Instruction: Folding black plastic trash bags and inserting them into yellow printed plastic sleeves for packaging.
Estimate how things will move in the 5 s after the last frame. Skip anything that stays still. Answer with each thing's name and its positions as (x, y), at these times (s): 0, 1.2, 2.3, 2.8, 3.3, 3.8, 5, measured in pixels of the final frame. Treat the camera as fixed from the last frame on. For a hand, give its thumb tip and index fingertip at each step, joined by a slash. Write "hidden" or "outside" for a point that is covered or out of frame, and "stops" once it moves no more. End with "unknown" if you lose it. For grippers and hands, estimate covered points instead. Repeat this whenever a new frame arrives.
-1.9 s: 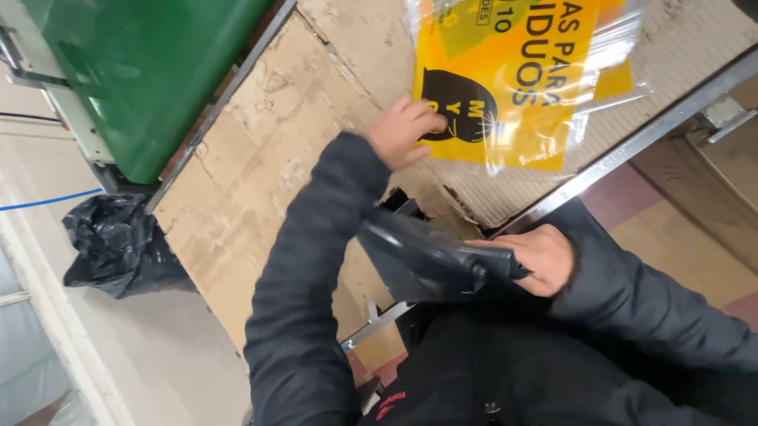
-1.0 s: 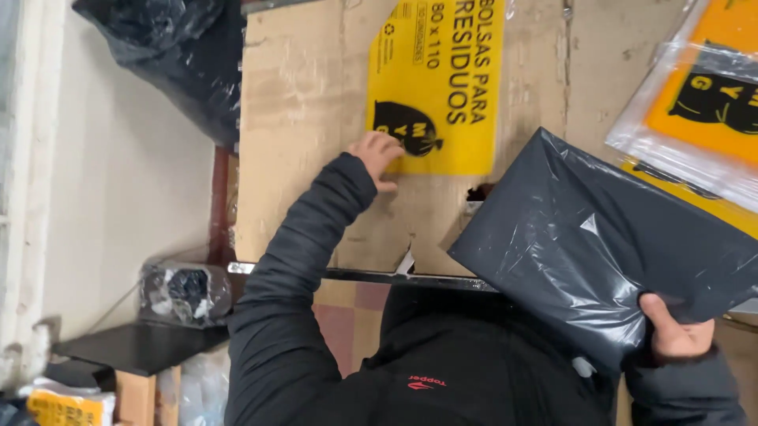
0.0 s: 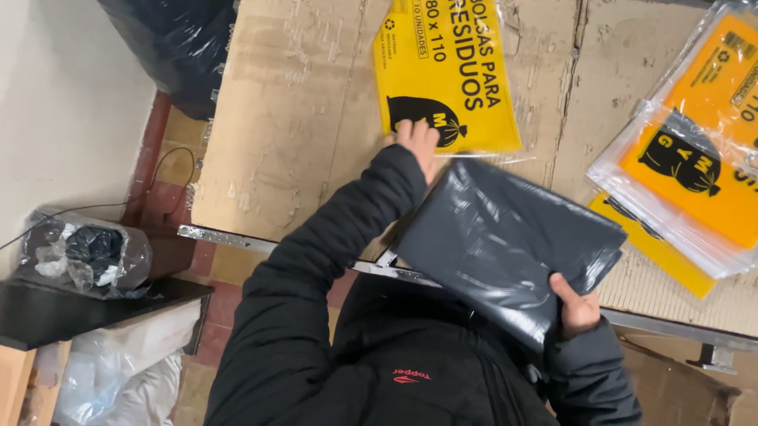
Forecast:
black plastic trash bag: (509, 246) (452, 238) outside hidden hidden hidden hidden
yellow printed plastic sleeve: (448, 65) (457, 209) outside outside hidden hidden hidden
left hand: (429, 160)/(430, 141) (378, 278)/(394, 258) (424, 199)/(429, 182) (440, 203)/(443, 188) (468, 185)/(462, 198) (507, 14)/(501, 23) outside
right hand: (552, 278)/(554, 255) (513, 297)/(508, 300) outside (625, 246)/(622, 253) (572, 143)/(556, 167) (576, 144)/(555, 164) (564, 140)/(548, 163)

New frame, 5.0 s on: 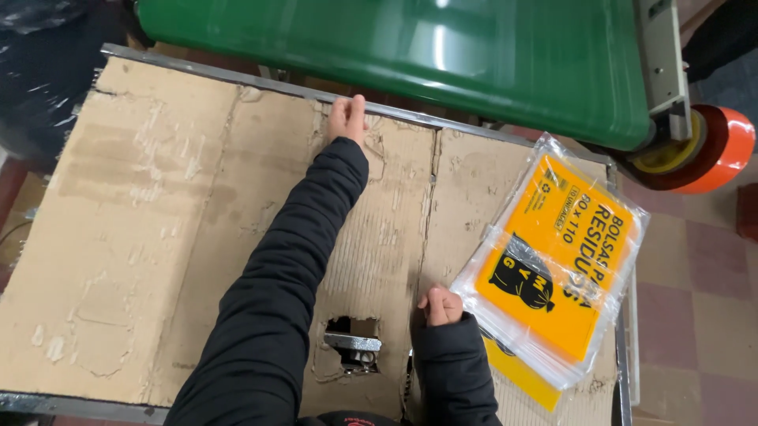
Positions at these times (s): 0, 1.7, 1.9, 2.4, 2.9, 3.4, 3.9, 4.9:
black plastic trash bag: hidden (378, 257) (324, 298) (319, 324) (329, 322) (349, 323) (332, 350) (305, 328)
right hand: (436, 288)/(425, 307) (514, 347)/(517, 332) (488, 381)/(489, 372) outside (440, 248)/(468, 237) (500, 261)/(505, 250) (454, 276)/(457, 256) (334, 319)/(350, 285)

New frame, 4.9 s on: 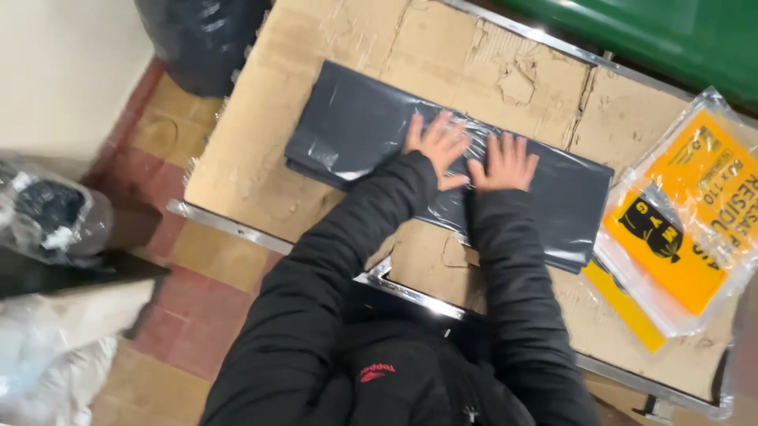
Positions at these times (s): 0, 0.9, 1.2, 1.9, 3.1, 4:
black plastic trash bag: (450, 166) (461, 216) (497, 229) (526, 265) (466, 246) (477, 319)
yellow printed plastic sleeve: (687, 213) (687, 213) (687, 213) (687, 213) (641, 231) (464, 126)
left hand: (456, 177)/(461, 133) (391, 215)/(391, 217) (425, 189)/(410, 188) (566, 226)/(567, 220) (588, 198)/(594, 193) (433, 193)/(432, 179)
right hand: (477, 163)/(499, 136) (440, 275)/(432, 270) (478, 290)/(481, 267) (545, 257)/(558, 232) (513, 263)/(512, 245) (537, 361)/(541, 343)

